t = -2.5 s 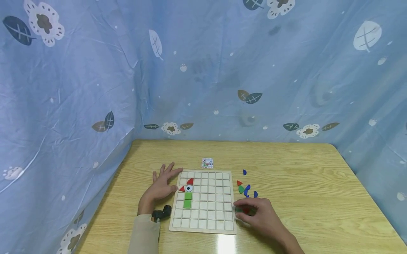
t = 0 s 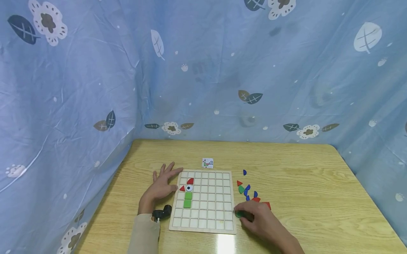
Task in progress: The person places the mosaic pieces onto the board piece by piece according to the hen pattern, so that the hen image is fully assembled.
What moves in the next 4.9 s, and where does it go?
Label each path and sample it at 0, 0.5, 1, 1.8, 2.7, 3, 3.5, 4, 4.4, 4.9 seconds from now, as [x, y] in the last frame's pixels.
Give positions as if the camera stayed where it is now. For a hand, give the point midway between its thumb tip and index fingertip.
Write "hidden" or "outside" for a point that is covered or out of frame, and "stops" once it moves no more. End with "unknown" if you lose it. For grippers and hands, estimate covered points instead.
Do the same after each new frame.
dark green quarter-circle piece: [240, 214] [240, 213] [227, 209] [192, 211] [187, 212] stops
right hand: [238, 217] [238, 215] [229, 210] [190, 214] [184, 215] [184, 215] [200, 217] [233, 215] [247, 222] [260, 211]

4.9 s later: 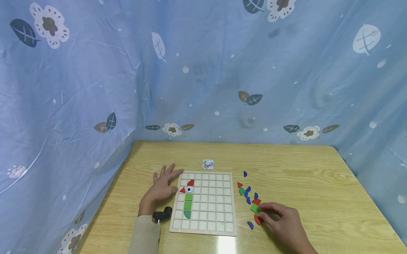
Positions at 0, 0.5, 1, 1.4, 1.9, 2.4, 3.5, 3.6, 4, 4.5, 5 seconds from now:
light green square piece: [255, 209] [255, 209] [251, 209] [252, 209] [251, 210] [251, 210] [237, 208] [233, 208] [215, 210] [199, 215] [195, 215]
right hand: [260, 213] [260, 211] [253, 211] [259, 210] [255, 213] [253, 213] [240, 210] [235, 210] [216, 211] [198, 216] [194, 216]

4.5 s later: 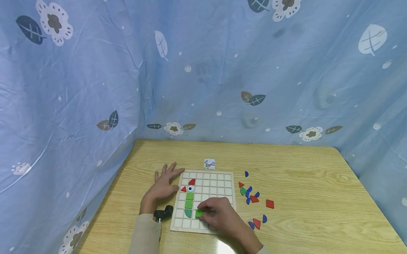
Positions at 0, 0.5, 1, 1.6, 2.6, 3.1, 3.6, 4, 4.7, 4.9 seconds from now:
dark green quarter-circle piece: [243, 191] [243, 191] [243, 191] hidden [241, 205] [242, 207] [240, 206] [247, 208] [244, 208] [238, 208]
right hand: [200, 215] [195, 215] [194, 215] [221, 199] [237, 210] [244, 216] [239, 209] [247, 211] [241, 212] [235, 212]

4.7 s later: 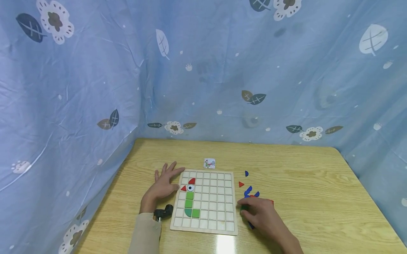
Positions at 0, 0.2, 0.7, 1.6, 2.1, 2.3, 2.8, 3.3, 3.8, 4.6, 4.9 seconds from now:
dark green quarter-circle piece: [244, 207] [238, 207] [218, 212] [205, 213] stops
right hand: [241, 211] [235, 211] [213, 215] [200, 216] [200, 215] [199, 215] [207, 217] [234, 220] [260, 228] [256, 225] [257, 225]

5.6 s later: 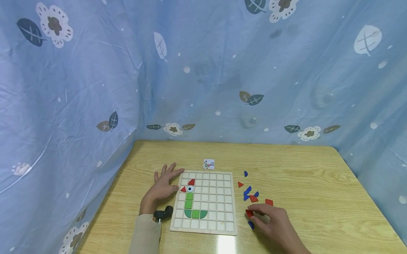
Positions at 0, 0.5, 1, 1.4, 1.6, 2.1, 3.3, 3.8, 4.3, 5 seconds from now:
red quarter-circle piece: [249, 213] [228, 204] [210, 202] [200, 204] [198, 204] stops
right hand: [250, 216] [230, 207] [211, 204] [200, 206] [197, 206] [194, 206] [203, 207] [237, 208] [268, 205] [271, 204]

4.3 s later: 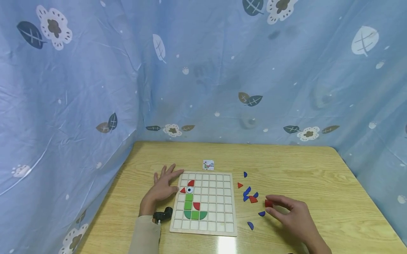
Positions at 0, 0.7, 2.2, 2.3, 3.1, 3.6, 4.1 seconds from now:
red square piece: [269, 203] [269, 203] [241, 201] [235, 201] [210, 206] [204, 206] [204, 206]
right hand: [268, 205] [270, 204] [244, 203] [238, 203] [211, 207] [205, 207] [204, 207]

